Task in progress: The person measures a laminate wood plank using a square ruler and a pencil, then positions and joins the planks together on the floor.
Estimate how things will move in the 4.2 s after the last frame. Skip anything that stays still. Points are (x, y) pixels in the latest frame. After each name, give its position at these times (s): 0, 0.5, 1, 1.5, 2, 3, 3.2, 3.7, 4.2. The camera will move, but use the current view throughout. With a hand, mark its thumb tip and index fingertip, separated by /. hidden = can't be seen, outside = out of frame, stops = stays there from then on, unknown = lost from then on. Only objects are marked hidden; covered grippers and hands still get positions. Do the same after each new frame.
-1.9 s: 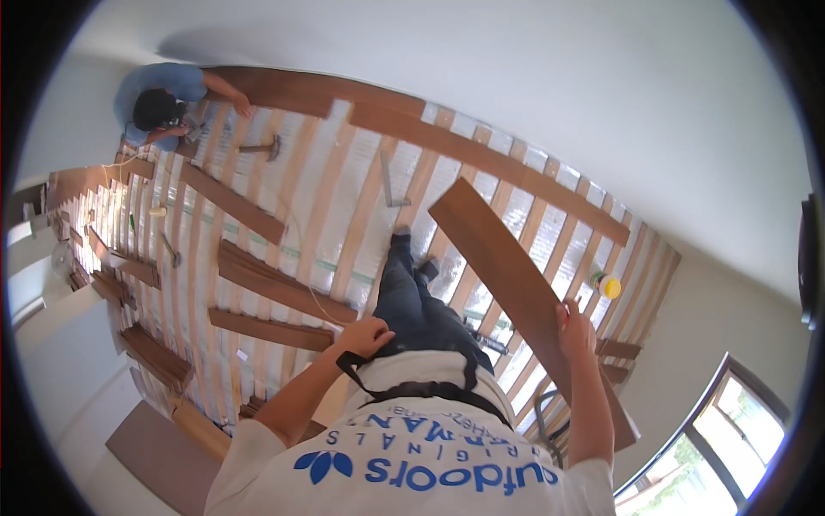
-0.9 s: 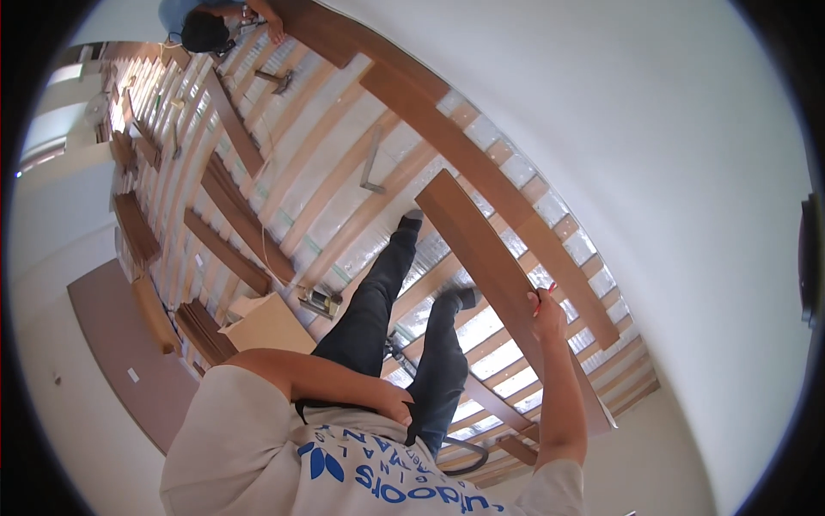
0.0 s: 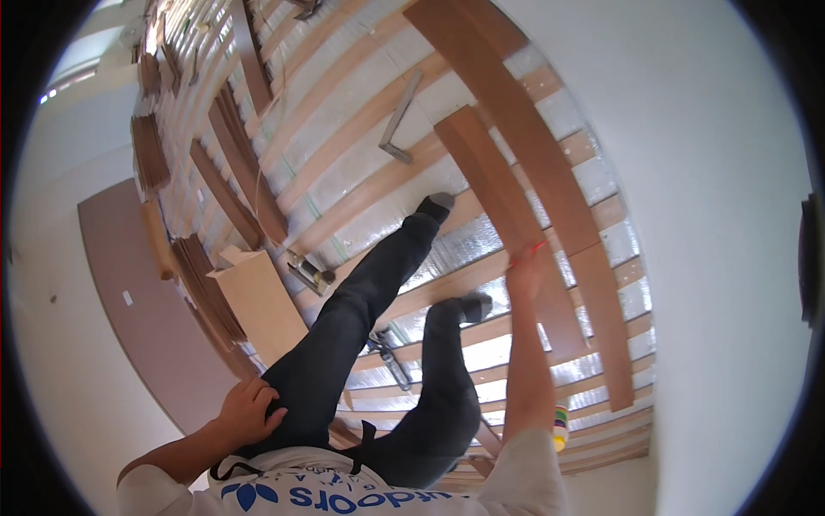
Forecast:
brown laminate plank: (516, 222) (492, 204) stops
metal square ruler: (394, 124) (394, 124) (394, 124) (391, 110) (467, 74) (479, 75) stops
red pencil: (532, 249) (433, 468) (508, 429) (529, 215) (543, 179) (538, 161) stops
left hand: (282, 408)/(276, 400) (288, 439)/(278, 444) (378, 180)/(373, 183) (385, 124)/(376, 115) (455, 81)/(460, 67) (464, 79)/(476, 64) stops
right hand: (513, 254)/(528, 241) (414, 483)/(415, 474) (509, 416)/(510, 409) (518, 210)/(519, 198) (532, 176)/(533, 162) (526, 156)/(528, 152) stops

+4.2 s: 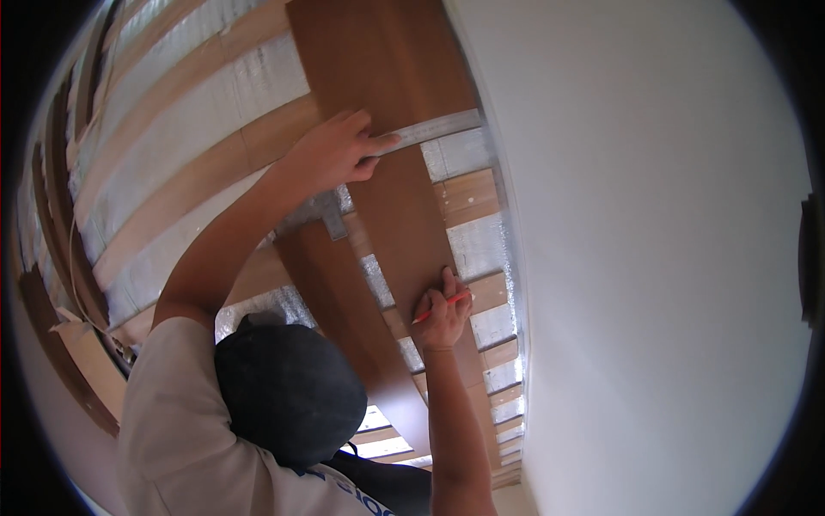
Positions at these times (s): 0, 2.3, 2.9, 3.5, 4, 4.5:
metal square ruler: (397, 139) (270, 252) stops
red pencil: (441, 306) (368, 243) stops
left hand: (369, 159)/(394, 143) (261, 263)/(274, 249) (258, 262)/(271, 249) (321, 297)/(325, 259) stops
right hand: (428, 293)/(432, 290) (338, 229)/(351, 223) stops

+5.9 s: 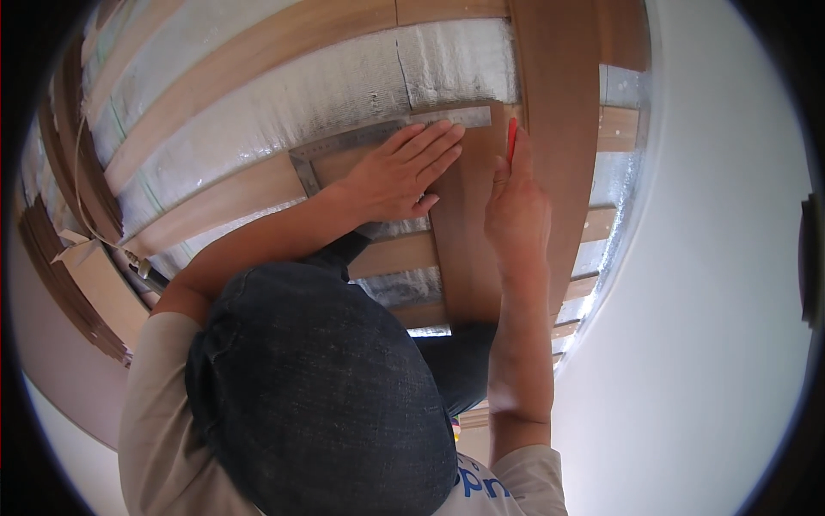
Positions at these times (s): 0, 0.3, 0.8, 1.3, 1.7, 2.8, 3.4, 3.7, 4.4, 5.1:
metal square ruler: (380, 132) (376, 133) (376, 133) (374, 133) (388, 124) (456, 435) (439, 379) (438, 363) (442, 385) (445, 408)
red pencil: (512, 139) (500, 133) (495, 135) (503, 167) (514, 343) (434, 433) (428, 381) hidden hidden hidden
left hand: (433, 195)/(455, 147) (432, 195)/(455, 147) (431, 196)/(454, 148) (432, 192)/(454, 148) (359, 141)/(370, 110) (464, 310)/(503, 296) (461, 307)/(498, 301) (623, 450)/(676, 414) (537, 390)/(550, 375) (481, 307)/(497, 302)
right hand: (501, 164)/(513, 134) (503, 161)/(504, 126) (496, 172)/(501, 136) (505, 202)/(519, 167) (508, 339)/(518, 330) (439, 433)/(440, 431) (429, 381)/(430, 379) (432, 359)/(427, 358) (426, 364)/(427, 366) (443, 417)/(444, 409)

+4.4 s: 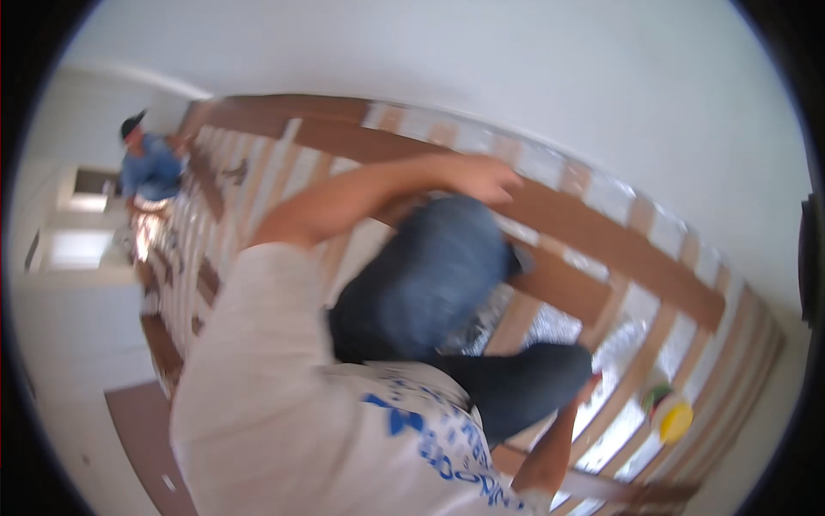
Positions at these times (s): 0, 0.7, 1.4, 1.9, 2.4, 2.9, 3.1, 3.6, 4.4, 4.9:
metal square ruler: (626, 369) (648, 386) (631, 280) (640, 238) (638, 229) (638, 228) (638, 227) (637, 228) (651, 261) (648, 332)
red pencil: hidden hidden (612, 317) (622, 274) (619, 258) (619, 257) (618, 256) (619, 259) (623, 295) (629, 353)
left hand: (508, 192)/(518, 178) (506, 241)/(517, 227) (602, 187)/(619, 173) (625, 206)/(633, 187) (623, 206)/(637, 192) (618, 204)/(638, 199) (618, 204)/(638, 200) (620, 205)/(639, 199) (620, 199)/(638, 193) (554, 203)/(572, 196)
right hand: (603, 369)/(613, 373) (653, 399)/(654, 393) (610, 319)/(628, 305) (620, 272)/(635, 267) (620, 262)/(635, 253) (620, 263)/(634, 251) (620, 264)/(634, 252) (621, 264)/(635, 253) (626, 298)/(640, 293) (626, 355)/(642, 353)

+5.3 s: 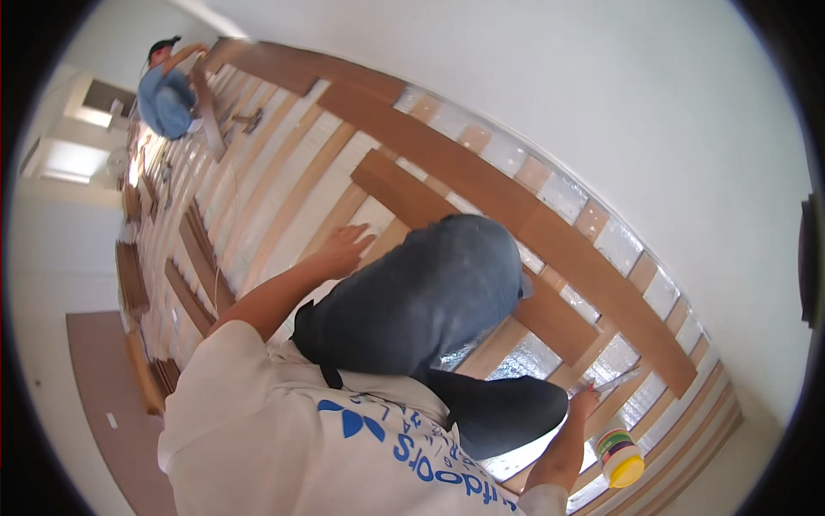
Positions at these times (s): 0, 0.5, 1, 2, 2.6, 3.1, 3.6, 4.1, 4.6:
metal square ruler: (611, 384) (620, 382) hidden hidden hidden (572, 268) stops
red pencil: (589, 388) hidden hidden hidden (567, 287) (590, 294) (610, 299) (619, 288) hidden
left hand: (361, 259)/(374, 236) (384, 128)/(389, 104) (642, 235)/(645, 225) (351, 103)/(351, 113) (375, 112)/(376, 118) (476, 185)/(485, 180) (505, 237)/(530, 227) unknown
right hand: (582, 393)/(596, 392) (583, 392)/(592, 390) (574, 313)/(583, 307) (579, 366)/(593, 365) (552, 279)/(566, 270) (572, 299)/(593, 275) (594, 315)/(612, 275) stops

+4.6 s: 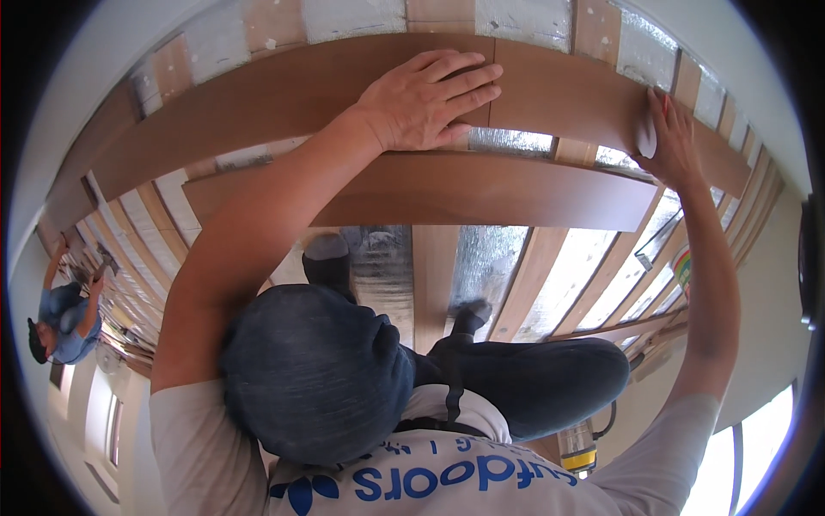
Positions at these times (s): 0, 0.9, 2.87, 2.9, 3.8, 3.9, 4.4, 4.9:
brown laminate plank: (425, 190) (425, 190) (392, 78) (397, 45) stops
metal square ruler: (656, 237) (656, 237) hidden hidden (696, 283) (694, 276) (708, 262) (713, 138)
red pencil: hidden hidden hidden hidden (655, 227) (653, 231) (667, 271) (672, 167)
left hand: (464, 125)/(496, 89) (472, 121)/(506, 85) (170, 131)/(167, 128) (148, 153)/(147, 146) unknown
right hand: (642, 148)/(650, 86) (632, 145)/(653, 92) (668, 165)/(679, 155) (659, 159)/(674, 148) (639, 224)/(646, 222) (636, 224)/(643, 223) (644, 263)/(658, 255) (651, 163)/(666, 151)

